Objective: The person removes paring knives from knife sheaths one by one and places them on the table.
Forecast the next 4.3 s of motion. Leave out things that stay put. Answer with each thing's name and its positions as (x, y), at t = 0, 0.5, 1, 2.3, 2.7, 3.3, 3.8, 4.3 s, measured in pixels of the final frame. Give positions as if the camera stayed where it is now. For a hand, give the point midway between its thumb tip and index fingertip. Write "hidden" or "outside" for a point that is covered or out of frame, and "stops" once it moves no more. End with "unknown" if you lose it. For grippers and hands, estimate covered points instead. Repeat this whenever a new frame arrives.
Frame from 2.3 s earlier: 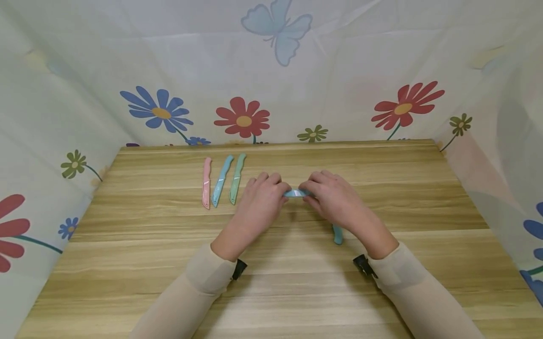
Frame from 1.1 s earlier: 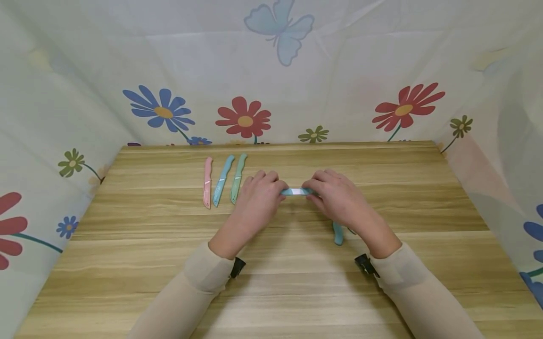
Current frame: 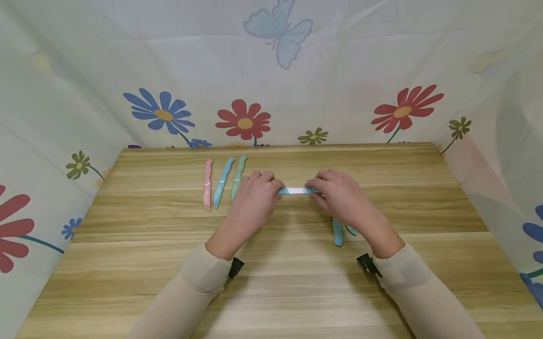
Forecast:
blue knife sheath: (315, 190) (315, 190) (316, 190) (319, 188) (320, 187) (324, 186) (330, 184) (332, 191)
right hand: (302, 192) (302, 192) (303, 192) (306, 190) (308, 189) (311, 186) (318, 184) (318, 186)

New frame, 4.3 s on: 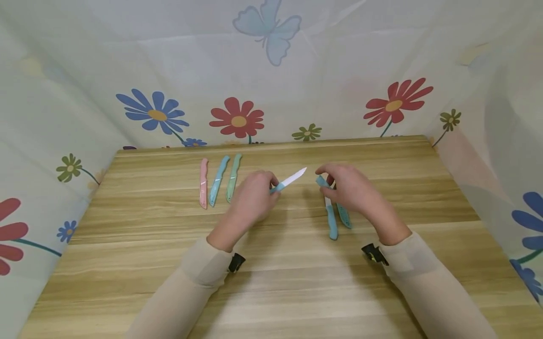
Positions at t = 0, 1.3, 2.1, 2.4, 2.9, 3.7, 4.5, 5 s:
blue paring knife with white blade: (282, 186) (304, 202) (304, 209) stops
blue knife sheath: (326, 186) (322, 217) (321, 221) (320, 220) (318, 214) stops
left hand: (273, 190) (295, 205) (300, 207) (302, 206) (299, 205) (269, 191) (232, 169) (234, 161)
right hand: (312, 182) (309, 200) (311, 206) (310, 202) (309, 195) (296, 190) (272, 193) (263, 197)

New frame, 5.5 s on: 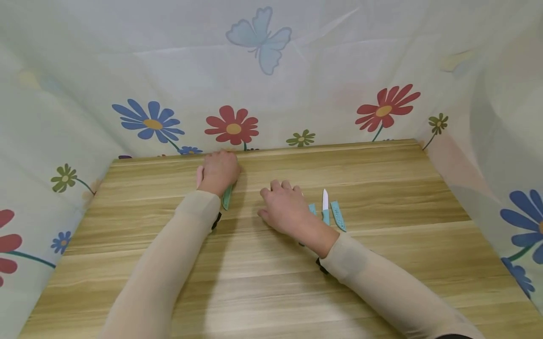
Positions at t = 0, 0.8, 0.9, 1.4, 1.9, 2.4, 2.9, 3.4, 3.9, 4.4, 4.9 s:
green paring knife with white blade: (230, 182) (230, 184) (231, 184) (238, 182) (239, 181) (240, 179) (244, 173) (250, 168) (256, 171) (264, 177) (271, 179)
green knife sheath: (227, 198) (230, 199) (232, 198) (242, 193) (244, 191) (246, 189) (252, 183) (261, 179) (271, 179) (282, 182) (289, 180)
left hand: (230, 168) (227, 167) (227, 167) (228, 164) (228, 166) (229, 167) (233, 161) (237, 153) (238, 158) (241, 166) (248, 174)
right hand: (256, 203) (252, 198) (250, 198) (242, 206) (248, 200) (251, 197) (256, 191) (263, 187) (273, 185) (282, 185) (290, 182)

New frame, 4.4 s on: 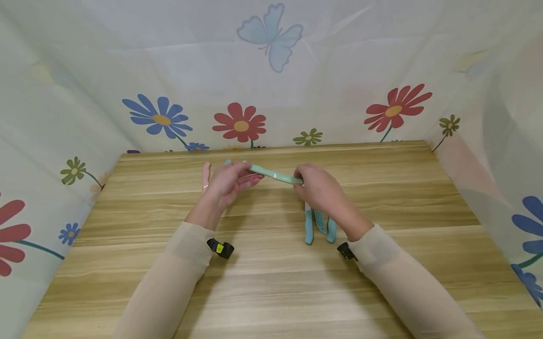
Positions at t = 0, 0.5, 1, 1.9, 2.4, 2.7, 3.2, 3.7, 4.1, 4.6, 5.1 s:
green paring knife with white blade: (272, 174) (280, 177) (285, 181) (287, 184) (287, 183) (287, 183) (288, 184) (288, 185) (287, 187) (289, 189) (291, 193)
green knife sheath: (289, 180) (297, 179) (303, 180) (304, 183) (304, 182) (304, 182) (305, 182) (304, 184) (304, 185) (306, 188) (304, 194)
left hand: (248, 164) (255, 172) (258, 178) (260, 181) (262, 172) (272, 178) (279, 185) (277, 186) (276, 187) (276, 190) (280, 193)
right hand: (289, 183) (296, 181) (301, 181) (302, 185) (303, 184) (303, 184) (303, 184) (303, 185) (302, 187) (296, 188) (294, 195)

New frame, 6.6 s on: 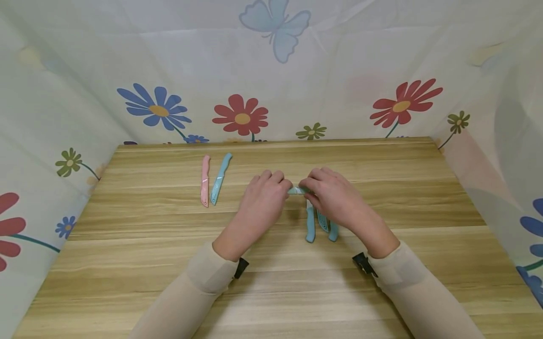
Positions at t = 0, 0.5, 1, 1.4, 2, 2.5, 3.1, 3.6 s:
green knife sheath: (306, 191) (307, 190) (308, 189) (309, 188) (310, 188) (312, 188) (314, 187) (316, 186)

